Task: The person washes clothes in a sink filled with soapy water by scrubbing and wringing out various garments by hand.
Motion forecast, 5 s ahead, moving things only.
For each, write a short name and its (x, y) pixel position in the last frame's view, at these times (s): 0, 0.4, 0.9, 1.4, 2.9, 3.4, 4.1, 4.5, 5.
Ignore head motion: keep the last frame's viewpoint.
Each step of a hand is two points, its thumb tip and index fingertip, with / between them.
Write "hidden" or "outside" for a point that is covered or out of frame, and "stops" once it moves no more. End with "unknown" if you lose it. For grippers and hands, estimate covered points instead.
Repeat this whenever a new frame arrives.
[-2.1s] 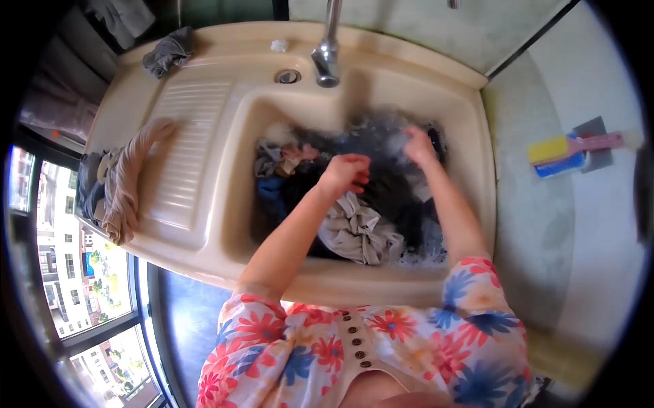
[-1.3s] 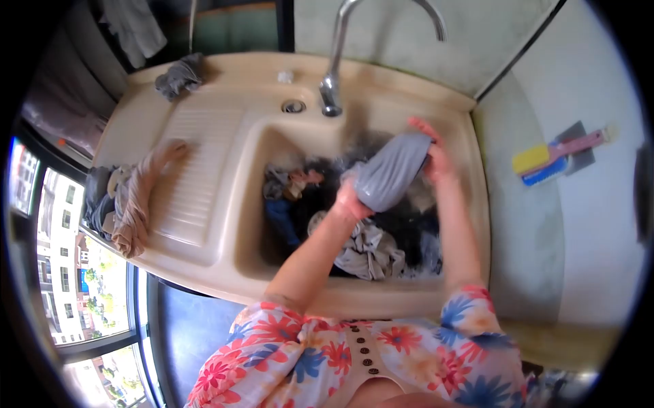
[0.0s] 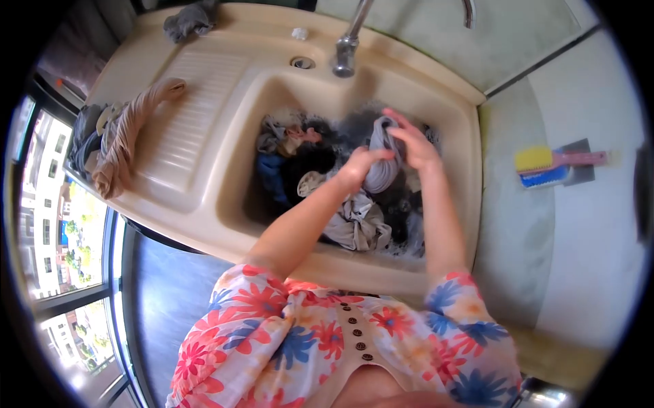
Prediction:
blue-gray garment: (382, 158) (405, 161) (389, 155) (359, 150) (123, 124) stops
white striped garment: hidden hidden hidden hidden (392, 155) (389, 152) (383, 160) (407, 128) (405, 130)
navy blue garment: hidden hidden hidden hidden hidden hidden hidden (395, 164) (341, 161)
left hand: (388, 148)/(388, 155) (397, 137)/(417, 144) (400, 179)/(386, 164) (375, 135)/(340, 94) (374, 121)/(370, 115) (378, 122)/(386, 133) (402, 127)/(398, 132) (413, 87)/(411, 86) (403, 123)/(401, 115)
right hand: (393, 126)/(384, 113) (426, 125)/(421, 119) (378, 132)/(381, 129) (387, 142)/(372, 137) (428, 152)/(430, 142) (393, 151)/(393, 150) (405, 143)/(403, 149) (406, 186)/(406, 186) (321, 172)/(324, 167)

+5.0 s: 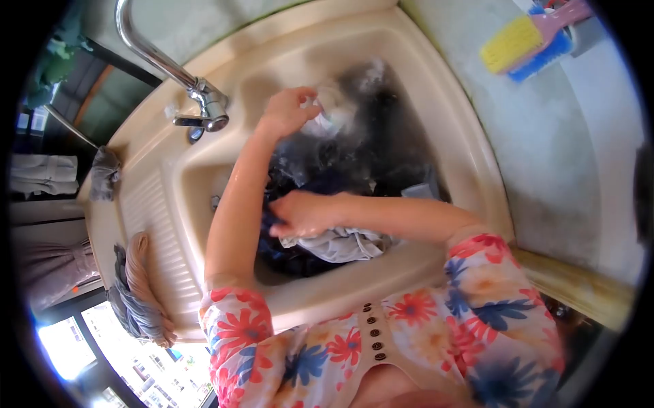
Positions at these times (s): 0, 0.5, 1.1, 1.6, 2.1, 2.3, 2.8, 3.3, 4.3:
white striped garment: (329, 110) (338, 116) (329, 147) (348, 129) (340, 130) (347, 145) (327, 106) (337, 142) (346, 150)
navy blue garment: (291, 199) (270, 214) (270, 214) (282, 221) (265, 219) stops
left hand: (318, 110)/(314, 96) (339, 140)/(330, 127) (311, 126)/(317, 134) (265, 220)/(262, 208) (313, 115)/(324, 117) (312, 128)/(323, 124) (321, 130)/(309, 118) (313, 114)/(322, 119) (296, 121)/(314, 123)
right hand: (277, 234)/(280, 220) (354, 132)/(353, 124) (327, 112)/(334, 114) (376, 101)/(381, 103) (366, 115)/(370, 116) (304, 157)/(310, 154) (358, 123)/(364, 121) (337, 115)/(345, 116) (286, 166)/(290, 156)

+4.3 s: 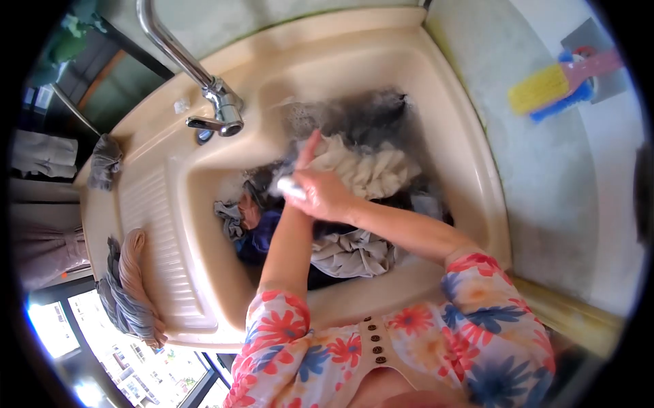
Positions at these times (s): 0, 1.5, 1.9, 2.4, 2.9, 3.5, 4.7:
white striped garment: (360, 169) (344, 123) (358, 138) (343, 142) (354, 139) (356, 154) hidden
left hand: (311, 134)/(328, 137) (261, 139)/(261, 119) (342, 173)/(330, 152) (328, 151)/(335, 144) (324, 173)/(320, 160) (339, 184)/(327, 169) unknown
right hand: (298, 180)/(303, 170) (419, 98)/(424, 91) (384, 158)/(386, 153) (342, 154)/(345, 148) (390, 151)/(389, 141) (387, 175)/(383, 162) unknown

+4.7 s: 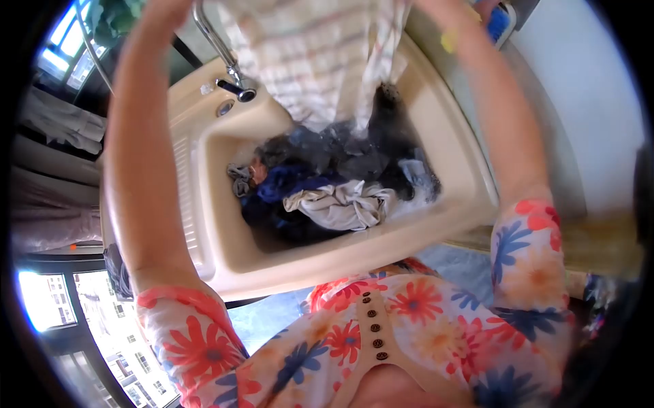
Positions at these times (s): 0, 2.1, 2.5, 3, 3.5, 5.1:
white striped garment: hidden (337, 65) (337, 121) outside (325, 115) (314, 112)

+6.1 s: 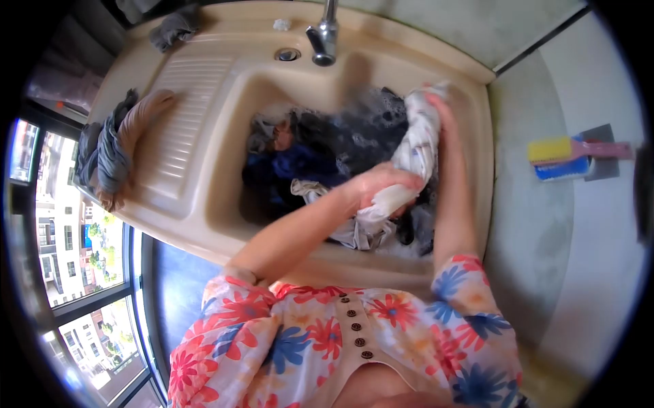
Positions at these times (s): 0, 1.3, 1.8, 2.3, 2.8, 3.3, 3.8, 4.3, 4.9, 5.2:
white striped garment: (414, 151) (359, 113) (352, 137) (370, 166) (343, 160) (92, 108) (96, 142) hidden hidden hidden
light gray-beige garment: (356, 230) (356, 230) (356, 230) (356, 230) (356, 230) (356, 230) (356, 230) (356, 230) (421, 144) (386, 135)
left hand: (416, 183)/(422, 187) (342, 125)/(331, 126) (300, 94)/(299, 95) (435, 230)/(433, 225) (406, 202)/(413, 197) (52, 147)/(49, 153) (138, 148)/(131, 130) (195, 121)/(196, 100) (389, 163)/(390, 145) (367, 100)/(375, 102)
right hand: (428, 94)/(418, 87) (361, 130)/(383, 100) (396, 145)/(401, 132) (356, 132)/(360, 125) (319, 139)/(322, 133) (130, 55)/(137, 45) (322, 113)/(319, 112) (384, 184)/(390, 163) (449, 133)/(440, 115) (430, 144)/(428, 135)

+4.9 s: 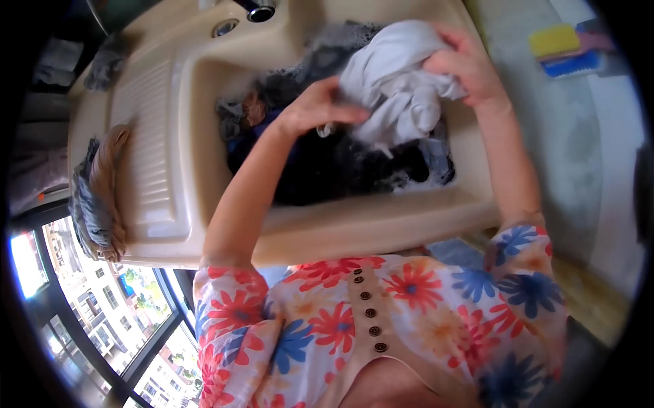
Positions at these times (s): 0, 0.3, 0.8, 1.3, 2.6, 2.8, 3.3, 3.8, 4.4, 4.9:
light gray-beige garment: (396, 84) (352, 85) (345, 115) (361, 97) (367, 91) (353, 92) (350, 92) (355, 82) (348, 90) (362, 85)
left hand: (366, 117)/(363, 93) (311, 53)/(326, 50) (336, 88)/(340, 87) (329, 76)/(316, 79) (337, 83)/(331, 86) (327, 56)/(346, 61) (332, 88)/(349, 84) (340, 99)/(333, 89) (344, 86)/(351, 74) (342, 99)/(340, 81)
right hand: (428, 59)/(408, 38) (412, 77)/(407, 66) (374, 100)/(382, 98) (392, 63)/(405, 61) (394, 81)/(397, 71) (347, 91)/(353, 87) (315, 102)/(322, 102) (378, 104)/(380, 84) (379, 103)/(374, 52) (388, 102)/(389, 89)

